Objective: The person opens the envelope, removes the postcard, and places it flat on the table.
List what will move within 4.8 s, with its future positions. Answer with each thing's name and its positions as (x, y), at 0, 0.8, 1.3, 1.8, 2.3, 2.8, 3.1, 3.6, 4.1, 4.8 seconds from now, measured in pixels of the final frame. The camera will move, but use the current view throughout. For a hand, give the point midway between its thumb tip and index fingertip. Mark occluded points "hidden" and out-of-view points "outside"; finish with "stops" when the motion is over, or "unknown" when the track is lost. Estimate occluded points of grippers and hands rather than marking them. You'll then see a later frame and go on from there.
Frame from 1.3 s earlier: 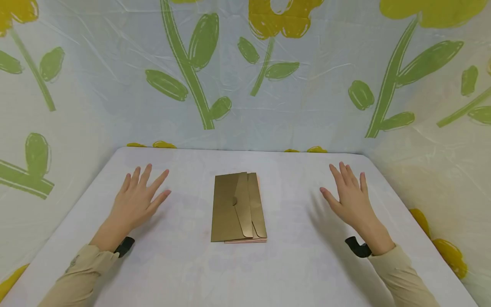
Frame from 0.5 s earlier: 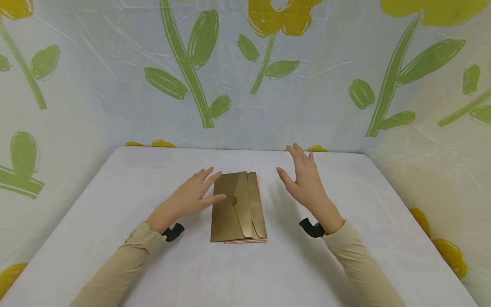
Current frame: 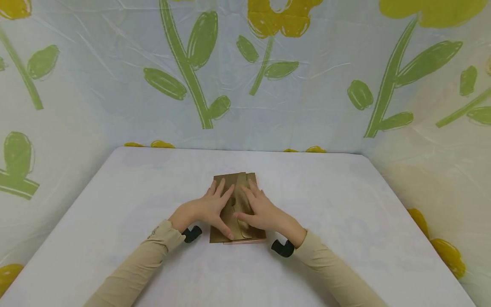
gold envelope: (231, 206) (233, 206) (240, 206) stops
left hand: (235, 210) (239, 213) (244, 215) stops
right hand: (239, 199) (243, 207) (247, 208) (249, 208) (249, 209) (250, 208) (250, 208) (250, 205) (249, 205) (258, 197)

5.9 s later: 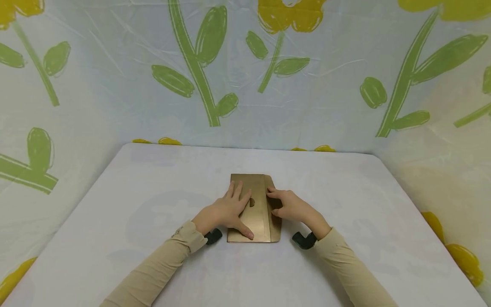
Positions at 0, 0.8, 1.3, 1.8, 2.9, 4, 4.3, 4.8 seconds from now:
left hand: (254, 213) (254, 213) (260, 209) (268, 203) (266, 195) (267, 201) stops
right hand: (272, 203) (268, 203) (268, 203) (267, 202) (264, 202) (263, 208) stops

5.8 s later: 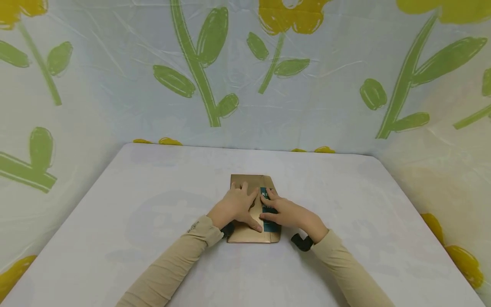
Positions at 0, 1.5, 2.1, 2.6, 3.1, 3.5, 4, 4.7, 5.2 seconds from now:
gold envelope: (251, 207) (250, 207) (250, 207) (250, 208) (250, 208) (253, 207) (266, 212) (282, 210) (288, 211)
dark green postcard: (269, 210) (274, 210) (277, 210) (284, 210) (289, 210) (295, 210) (314, 211) (336, 211) (337, 210)
left hand: (262, 209) (261, 208) (261, 208) (261, 209) (262, 208) (263, 210) (276, 217) (294, 216) (296, 231)
right hand: (260, 206) (269, 208) (272, 211) (275, 212) (278, 214) (286, 214) (305, 216) (327, 216) (330, 225)

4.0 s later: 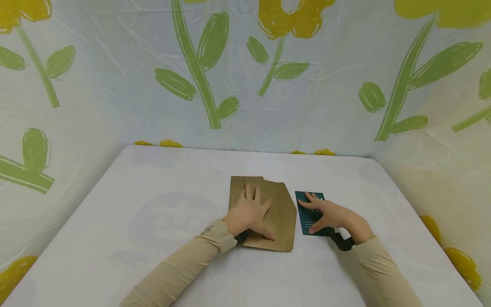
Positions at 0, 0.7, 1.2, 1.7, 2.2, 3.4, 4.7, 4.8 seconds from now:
gold envelope: (266, 213) (282, 211) (288, 212) (297, 207) (307, 203) (317, 190) (323, 183) (324, 183)
dark green postcard: (314, 212) (335, 212) (336, 212) (351, 202) (353, 197) (359, 184) (365, 175) (365, 176)
left hand: (275, 218) (294, 218) (295, 232) unknown
right hand: (304, 217) (326, 218) (329, 226) (344, 216) (348, 208) (356, 199) (366, 190) (366, 190)

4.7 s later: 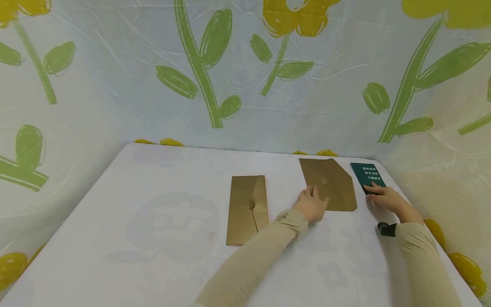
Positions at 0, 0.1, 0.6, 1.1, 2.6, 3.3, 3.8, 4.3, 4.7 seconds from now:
left hand: (329, 204) (330, 204) (335, 201) (335, 204) (300, 184) (241, 188) (241, 206) (248, 220) (248, 222)
right hand: (369, 192) (369, 192) (371, 192) (372, 190) (349, 161) (287, 170) (262, 203) (257, 217) (257, 219)

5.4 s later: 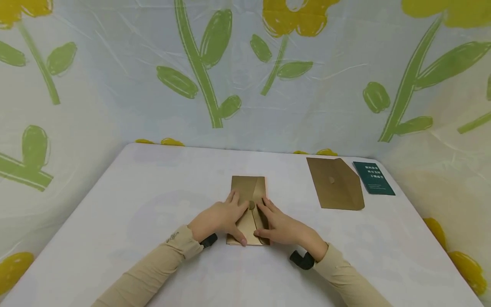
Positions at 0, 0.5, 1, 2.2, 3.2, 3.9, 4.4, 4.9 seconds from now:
left hand: (249, 223) (250, 223) (250, 223) (252, 223) (253, 223) (255, 216) (254, 221) (263, 212)
right hand: (257, 217) (257, 215) (257, 216) (274, 207) (267, 212) unknown

